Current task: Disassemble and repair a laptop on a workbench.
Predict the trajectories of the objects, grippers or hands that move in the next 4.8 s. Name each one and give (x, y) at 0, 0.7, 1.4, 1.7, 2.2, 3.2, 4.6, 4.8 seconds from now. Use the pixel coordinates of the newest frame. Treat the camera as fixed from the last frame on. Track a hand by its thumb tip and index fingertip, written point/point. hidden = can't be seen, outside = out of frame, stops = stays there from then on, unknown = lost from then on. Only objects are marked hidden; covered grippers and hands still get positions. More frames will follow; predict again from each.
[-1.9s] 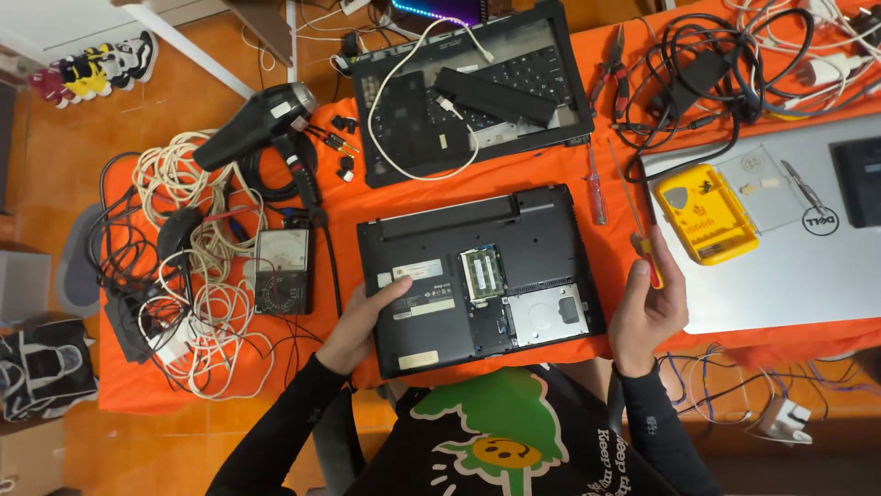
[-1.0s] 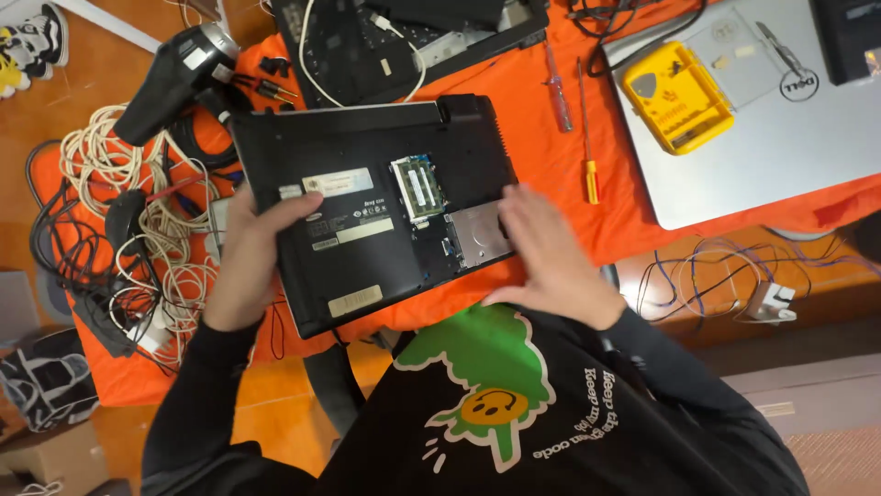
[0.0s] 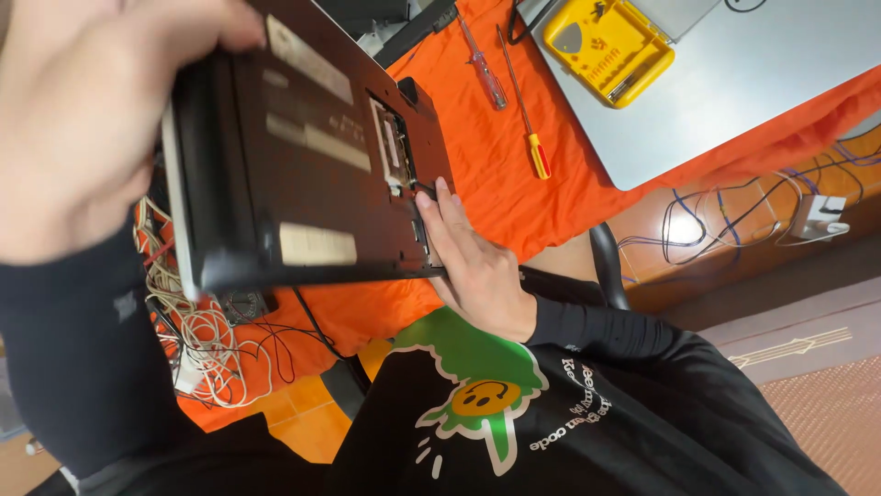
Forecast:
black Samsung laptop with exposed RAM and drive bay: (330, 158) (274, 271) (337, 254) (344, 233) (372, 226) (389, 205) (412, 191) (412, 191)
long yellow-handled screwdriver: (523, 107) (523, 107) (523, 107) (523, 107) (523, 107) (523, 107) (562, 51) (567, 52)
left hand: (237, 16)/(248, 8) (184, 310)/outside (232, 299)/(173, 234) (251, 291)/(205, 232) (279, 279)/(246, 221) (283, 240)/(265, 200) (300, 222)/(286, 194) (305, 221)/(292, 199)
right hand: (433, 255)/(428, 193) (442, 262)/(397, 221) (443, 282)/(398, 232) (488, 90)/(484, 75) (475, 61)/(479, 49) (575, 98)/(601, 73) (665, 63)/(662, 59) (665, 60)/(664, 54)

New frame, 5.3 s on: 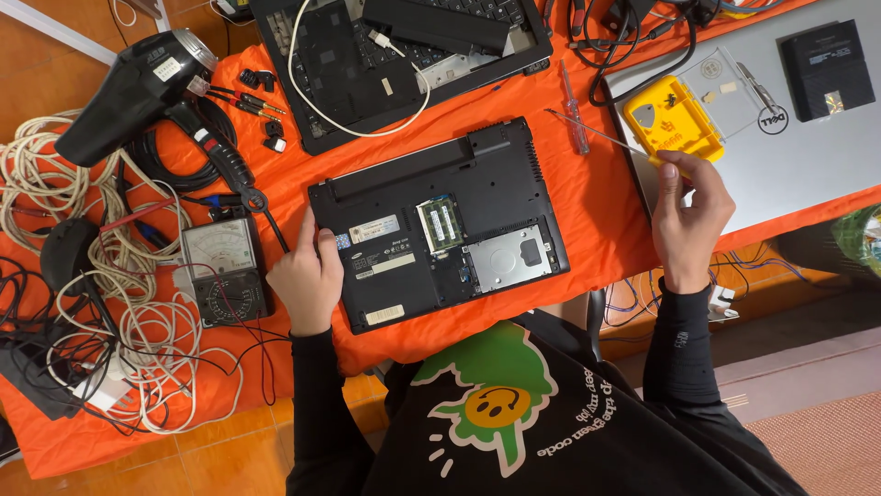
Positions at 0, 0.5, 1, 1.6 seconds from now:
long yellow-handled screwdriver: (615, 141) (610, 140) (623, 129) (661, 112)
right hand: (667, 163)/(664, 160) (664, 161)/(662, 158) (681, 153)/(682, 153) (676, 106)/(684, 101)

